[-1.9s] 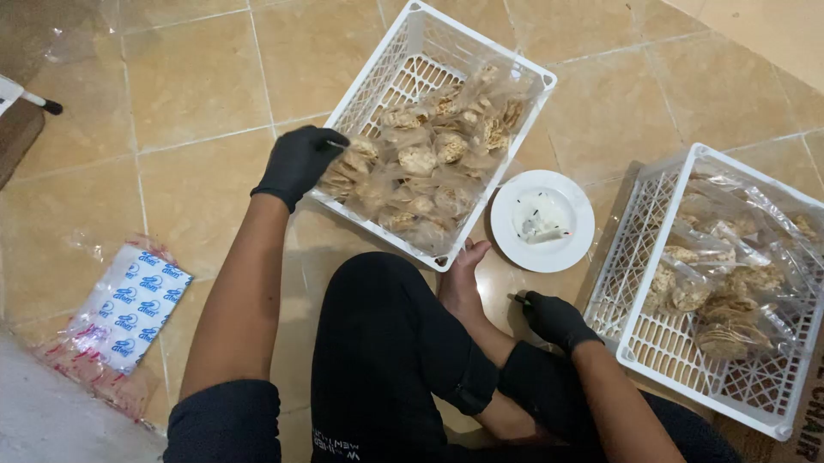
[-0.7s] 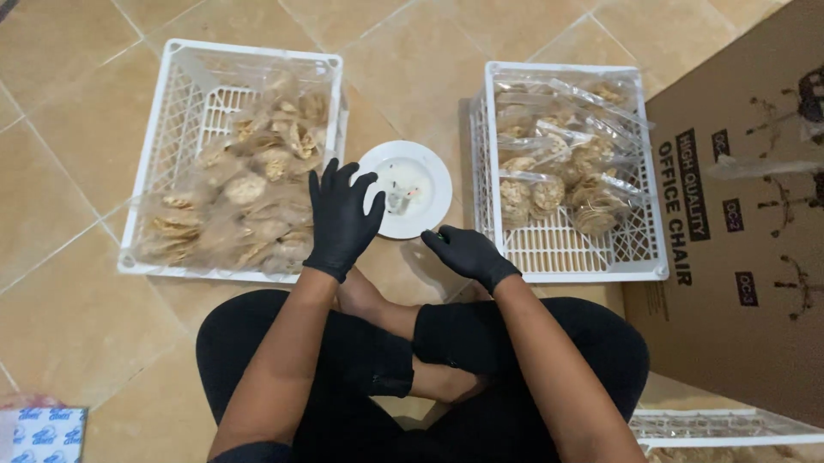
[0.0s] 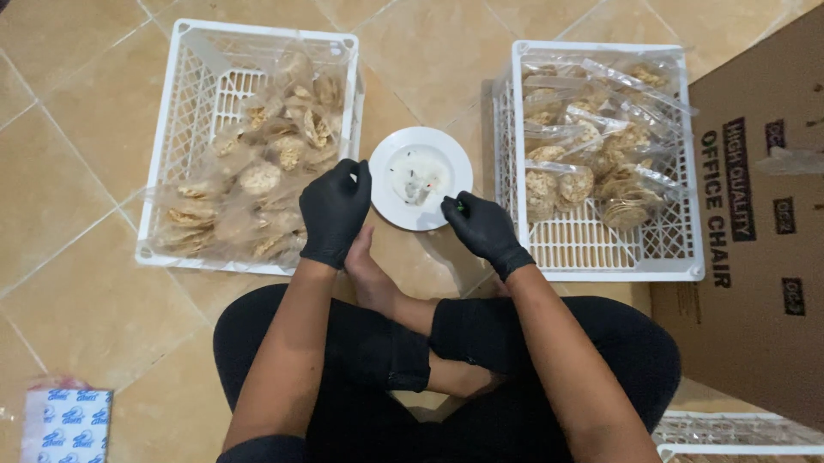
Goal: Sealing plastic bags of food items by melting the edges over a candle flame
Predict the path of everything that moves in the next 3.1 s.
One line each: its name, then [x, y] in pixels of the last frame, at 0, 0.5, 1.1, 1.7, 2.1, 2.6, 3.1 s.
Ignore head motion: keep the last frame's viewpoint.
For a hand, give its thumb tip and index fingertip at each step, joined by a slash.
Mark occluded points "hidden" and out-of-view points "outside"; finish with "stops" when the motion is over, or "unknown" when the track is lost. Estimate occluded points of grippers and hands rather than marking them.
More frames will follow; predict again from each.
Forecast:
small dark green lighter: [460, 207] [454, 199] [449, 197] [447, 197] [447, 198] [449, 200] [438, 253]
left hand: [365, 164]/[360, 178] [381, 188]/[364, 205] [380, 189]/[367, 202] stops
right hand: [443, 200]/[457, 214] [440, 195]/[458, 208] [436, 195]/[455, 206] [432, 198]/[452, 210] [431, 197]/[452, 209] [434, 198]/[451, 211] [435, 261]/[449, 258]

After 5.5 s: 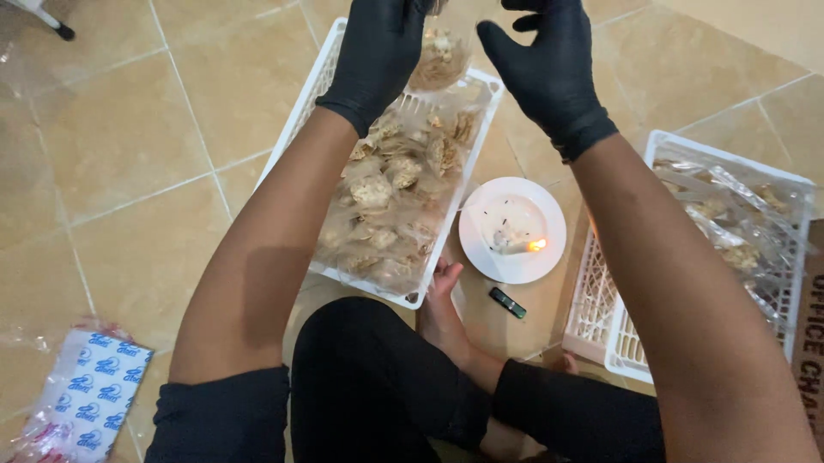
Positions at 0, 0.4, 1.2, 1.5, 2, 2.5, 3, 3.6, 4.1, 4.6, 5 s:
clear plastic bag of round crackers: [438, 54] [520, 259] [575, 374] [599, 356] [578, 360] [577, 361] [555, 348] [572, 351] [545, 342] [545, 343] [557, 327]
left hand: outside/[429, 1] [533, 199]/[554, 192] [568, 334]/[587, 338] [569, 332]/[570, 320] [572, 332]/[579, 335] [559, 327]/[568, 330] [541, 312]/[547, 311] [554, 332]/[553, 318] [537, 309]/[533, 301] [532, 301]/[534, 301] [535, 303]/[544, 304]
right hand: [484, 24]/outside [588, 227]/[586, 227] [621, 358]/[627, 344] [636, 351]/[644, 351] [630, 359]/[640, 354] [623, 351]/[629, 354] [604, 339]/[608, 338] [590, 333]/[604, 333] [591, 335]/[600, 332] [592, 330]/[597, 325] [589, 328]/[598, 327]

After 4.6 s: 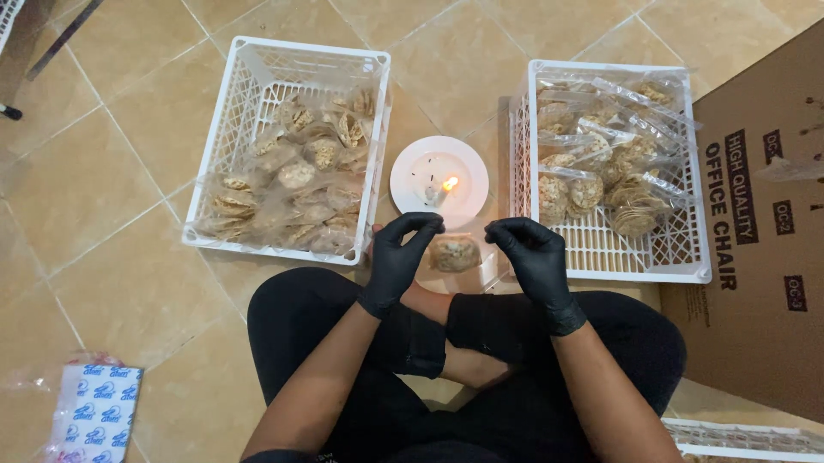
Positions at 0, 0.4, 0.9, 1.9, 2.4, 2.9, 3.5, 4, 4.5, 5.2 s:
clear plastic bag of round crackers: [455, 252] [457, 234] [479, 263] [457, 252] [451, 259] [450, 252] [471, 243] [449, 250] [458, 238] [455, 237]
left hand: [437, 220]/[438, 219] [431, 216]/[437, 214] [483, 262]/[477, 218] [473, 269]/[460, 218] [449, 272]/[437, 224] [468, 263]/[462, 216] [448, 227]/[454, 220] [436, 221]/[442, 221] [432, 217]/[435, 221] [431, 232]/[432, 234]
right hand: [489, 229]/[493, 224] [487, 229]/[495, 226] [507, 215]/[509, 220] [520, 227]/[527, 229] [509, 248]/[510, 220] [499, 237]/[507, 204] [493, 226]/[494, 224] [479, 237]/[486, 227] [492, 226]/[498, 228] [487, 242]/[486, 234]

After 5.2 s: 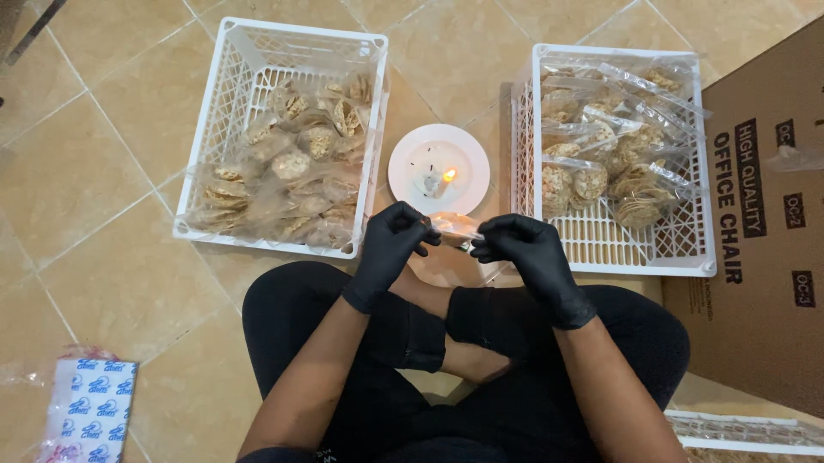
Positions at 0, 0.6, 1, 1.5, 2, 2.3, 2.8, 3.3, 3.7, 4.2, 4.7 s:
clear plastic bag of round crackers: [453, 229] [454, 235] [469, 236] [456, 239] [453, 237] [451, 233] [449, 232] [444, 245] [449, 240] [460, 227] [485, 256]
left hand: [428, 224]/[429, 226] [427, 221]/[417, 212] [469, 244]/[466, 231] [440, 226]/[435, 221] [433, 224]/[430, 232] [429, 231]/[427, 222] [424, 227]/[431, 221] [434, 220]/[431, 217] [430, 213]/[432, 215] [443, 222]/[440, 220] [475, 252]/[473, 249]
right hand: [486, 234]/[485, 227] [479, 231]/[481, 222] [476, 235]/[476, 229] [490, 219]/[494, 217] [487, 230]/[492, 237] [483, 237]/[483, 230] [476, 240]/[476, 228] [485, 223]/[486, 218] [487, 219]/[486, 217] [496, 207]/[494, 208] [526, 209]/[516, 212]

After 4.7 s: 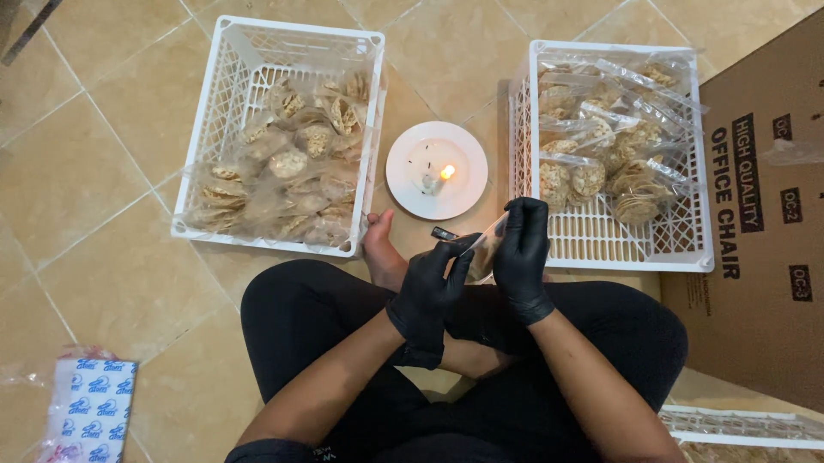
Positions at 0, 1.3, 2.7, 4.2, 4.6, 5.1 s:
clear plastic bag of round crackers: [483, 253] [470, 256] [466, 231] [467, 220] stops
left hand: [472, 249]/[470, 246] [432, 218]/[434, 230] [423, 215]/[425, 226] [423, 210]/[425, 220] [419, 206]/[421, 218] [423, 200]/[423, 212]
right hand: [524, 206]/[513, 209] [491, 194]/[490, 202] [462, 178]/[464, 181] [455, 168]/[458, 170] stops

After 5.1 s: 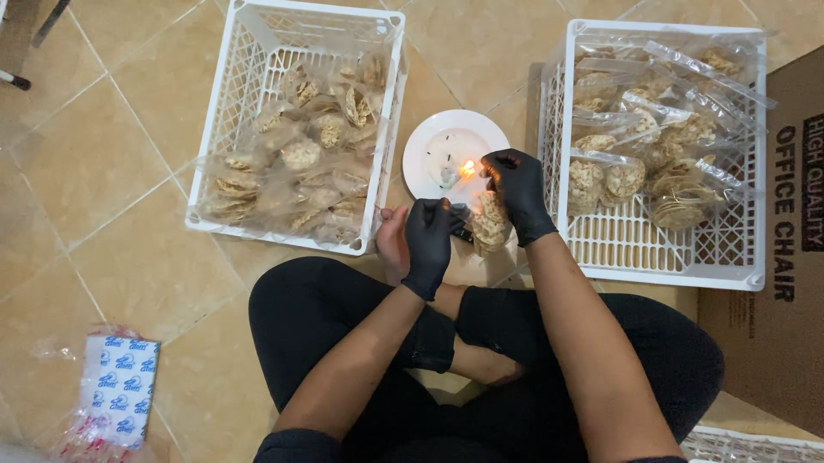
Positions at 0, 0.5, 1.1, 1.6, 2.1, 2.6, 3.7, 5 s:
left hand: [441, 197]/[441, 210] [444, 190]/[445, 205] [462, 183]/[464, 197] [464, 180]/[465, 195] [467, 181]/[467, 191] [471, 180]/[468, 186] [471, 176]/[470, 184] [446, 194]/[444, 200]
right hand: [482, 160]/[485, 160] [484, 159]/[487, 161] [494, 154]/[496, 157] [498, 152]/[500, 155] [503, 149]/[505, 155] [507, 149]/[507, 155] [510, 149]/[510, 155] [487, 152]/[487, 157]

